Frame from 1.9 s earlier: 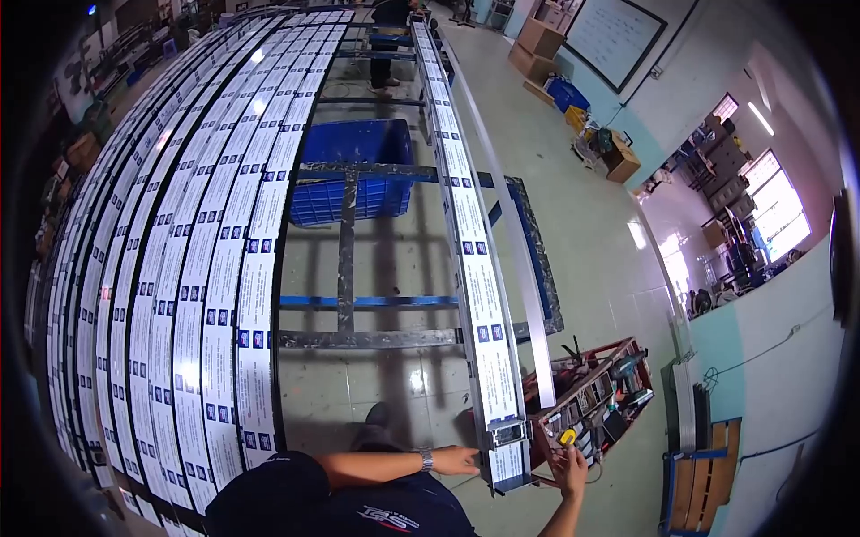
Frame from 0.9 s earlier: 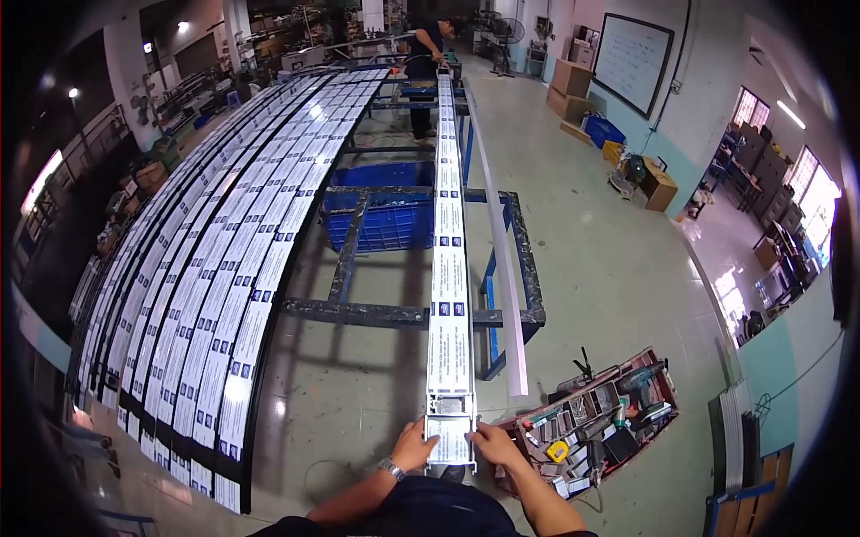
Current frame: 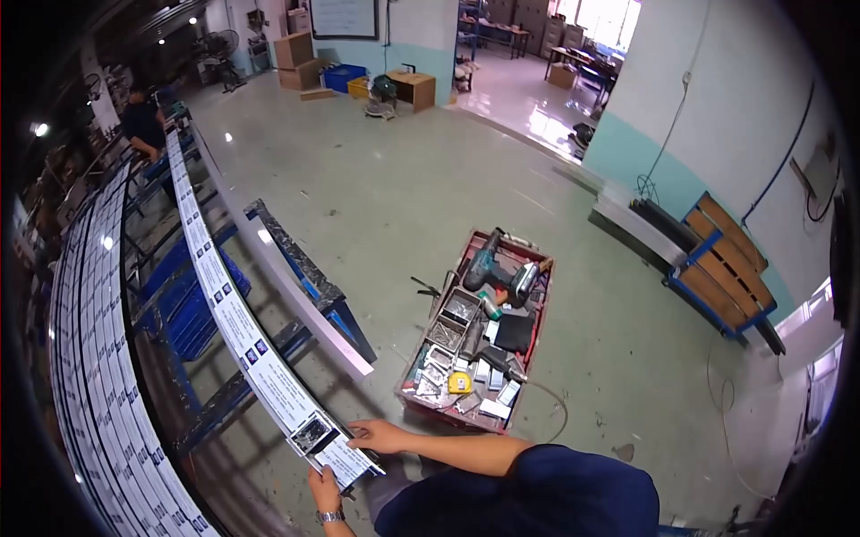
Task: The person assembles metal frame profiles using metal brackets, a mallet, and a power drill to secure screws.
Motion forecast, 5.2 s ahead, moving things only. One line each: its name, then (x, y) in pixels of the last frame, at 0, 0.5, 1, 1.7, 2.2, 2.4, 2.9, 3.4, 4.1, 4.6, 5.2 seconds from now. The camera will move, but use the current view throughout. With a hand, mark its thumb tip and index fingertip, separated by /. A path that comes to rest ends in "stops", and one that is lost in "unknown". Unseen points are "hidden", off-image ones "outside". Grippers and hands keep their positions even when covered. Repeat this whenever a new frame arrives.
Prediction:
long metal rail jig: (231, 309) (243, 339) (256, 345) (272, 359) (250, 368) (226, 383) (208, 421) (201, 424) (213, 455) stops
short black aluminium profile piece: (513, 333) (513, 333) (513, 333) (513, 333) (513, 333) (513, 333) (513, 333) (513, 333) (513, 333) (537, 309) (381, 427)
left hand: (326, 468)/(327, 463) (328, 471)/(326, 466) (330, 465)/(324, 465) (335, 457)/(325, 461) (280, 472)/(290, 482) (267, 486)/(276, 495) (253, 512)/(259, 521) (254, 524)/(248, 520) (363, 472)/(324, 461) (358, 476)/(324, 464) (374, 444)/(365, 418)
right hand: (349, 446)/(350, 429) (450, 446)/(456, 435) (347, 458)/(352, 436) (347, 447)/(358, 425) (307, 456)/(319, 447) (290, 478)/(302, 474) (271, 511)/(275, 499) (363, 477)/(363, 467) (483, 374)/(493, 356) (539, 317)/(543, 316) (403, 450)/(386, 394)

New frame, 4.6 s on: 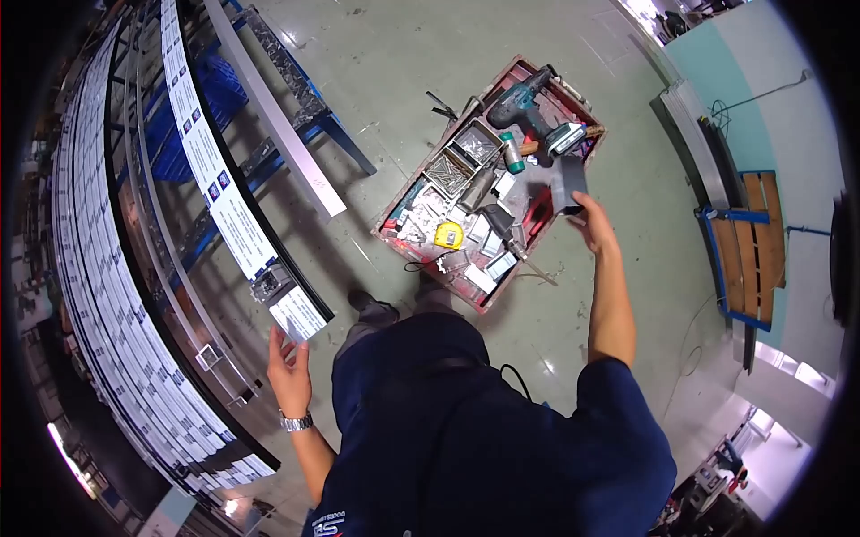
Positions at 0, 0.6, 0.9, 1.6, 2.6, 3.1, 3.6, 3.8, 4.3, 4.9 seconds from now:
short black aluminium profile piece: (568, 184) (320, 311) (277, 311) (228, 302) (252, 296) (258, 287) stops
left hand: (306, 345)/(273, 326) (313, 331)/(311, 289) (266, 339)/(255, 302) (267, 350)/(217, 308) (249, 321)/(230, 289) (258, 313)/(236, 283) stops
right hand: (568, 198)/(572, 195) (344, 345)/(328, 277) (294, 337)/(295, 283) (235, 331)/(236, 287) (269, 302)/(252, 269) (275, 298)/(256, 265) (278, 294)/(256, 264) (286, 291)/(258, 264) (282, 288)/(253, 264) (284, 284)/(254, 260)

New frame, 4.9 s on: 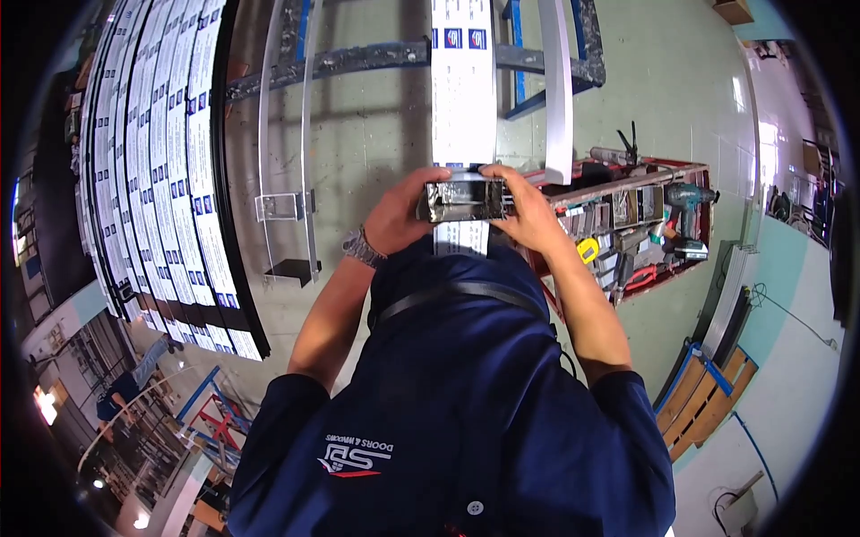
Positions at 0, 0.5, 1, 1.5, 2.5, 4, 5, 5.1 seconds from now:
short black aluminium profile piece: (464, 199) (471, 195) (463, 184) (458, 185) (477, 187) (467, 191) stops
right hand: (494, 215)/(489, 170) (488, 216)/(491, 173) (487, 215)/(506, 177) (482, 222)/(500, 193) (588, 165)/(575, 141) (514, 216)/(509, 167) (487, 211)/(485, 168) (485, 208)/(485, 166)

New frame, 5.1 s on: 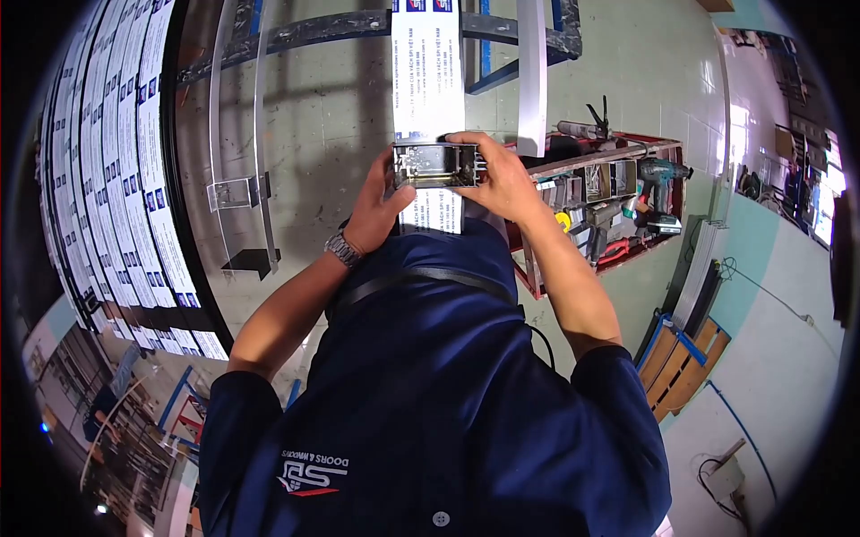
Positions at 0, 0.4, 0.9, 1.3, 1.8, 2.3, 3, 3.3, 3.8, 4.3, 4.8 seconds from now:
left hand: (413, 189)/(395, 147) (410, 191)/(395, 153) (411, 188)/(398, 154) (413, 190)/(398, 150) (412, 189)/(397, 148) (410, 189)/(396, 150) (408, 189)/(397, 154) (410, 190)/(396, 152) (403, 200)/(395, 151) (413, 203)/(395, 159) (415, 189)/(401, 128)
right hand: (455, 183)/(455, 137) (456, 184)/(456, 137) (455, 183)/(454, 137) (454, 190)/(454, 136) (515, 88)/(472, 71) (452, 203)/(464, 132) (456, 183)/(454, 137) (457, 180)/(455, 137) (466, 179)/(462, 129) (455, 186)/(455, 135) (452, 184)/(451, 139)

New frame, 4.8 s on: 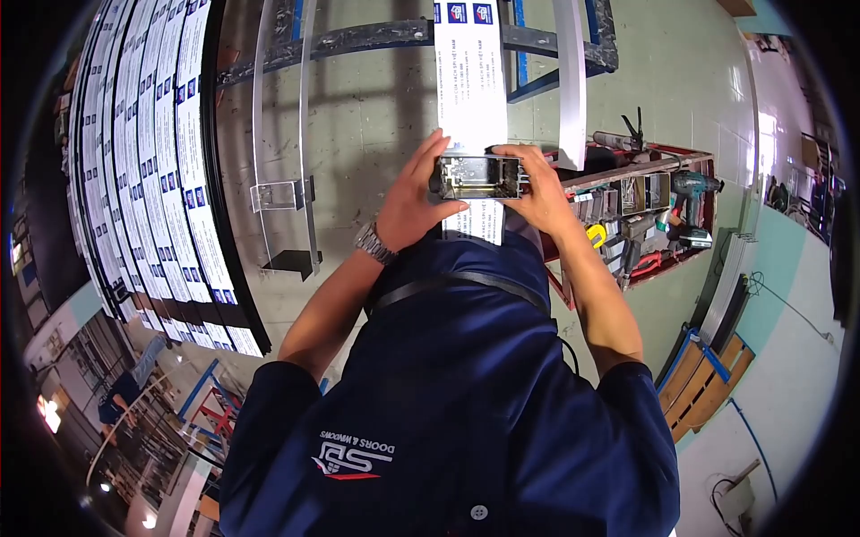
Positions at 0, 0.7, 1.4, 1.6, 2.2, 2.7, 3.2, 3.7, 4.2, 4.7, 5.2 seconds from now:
left hand: (463, 199)/(451, 140) (450, 206)/(439, 165) (445, 219)/(438, 176) (443, 217)/(438, 175) (444, 211)/(438, 171) (444, 213)/(440, 174) (443, 207)/(443, 176) (444, 204)/(442, 176) (442, 204)/(442, 173) (440, 202)/(444, 177) (443, 200)/(447, 180)
right hand: (498, 196)/(498, 153) (499, 192)/(496, 153) (501, 193)/(495, 151) (502, 192)/(493, 152) (505, 189)/(494, 153) (520, 189)/(500, 152) (513, 185)/(496, 152) (491, 190)/(491, 151) (489, 194)/(492, 153) (500, 191)/(498, 149) (495, 190)/(495, 153)

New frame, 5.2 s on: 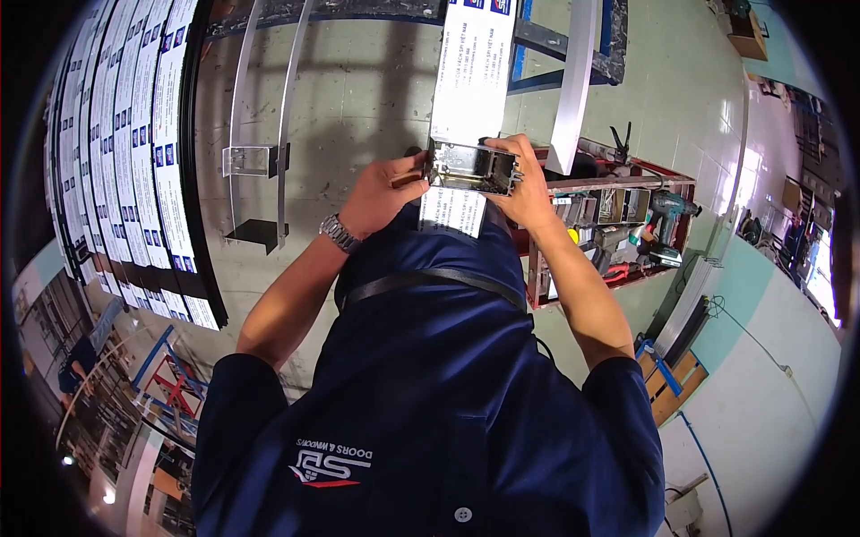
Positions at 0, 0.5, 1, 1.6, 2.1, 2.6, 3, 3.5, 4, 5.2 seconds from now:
short black aluminium profile piece: (472, 166) (472, 168) (469, 171) (467, 171) (482, 169) (474, 163) (474, 164) (483, 169) (659, 254) (647, 329)
left hand: (426, 185)/(433, 165) (425, 186)/(431, 161) (428, 195)/(427, 160) (428, 195)/(427, 141) (436, 200)/(426, 136) (434, 201)/(426, 137) (434, 201)/(427, 136) (429, 200)/(426, 152) (425, 196)/(411, 159) (291, 120)/(233, 80)
right hand: (481, 183)/(487, 145) (479, 187)/(490, 145) (475, 185)/(490, 144) (477, 181)/(492, 144) (483, 182)/(496, 143) (499, 186)/(496, 142) (491, 187)/(494, 144) (486, 184)/(496, 143) (621, 248)/(609, 236) (427, 217)/(439, 194)

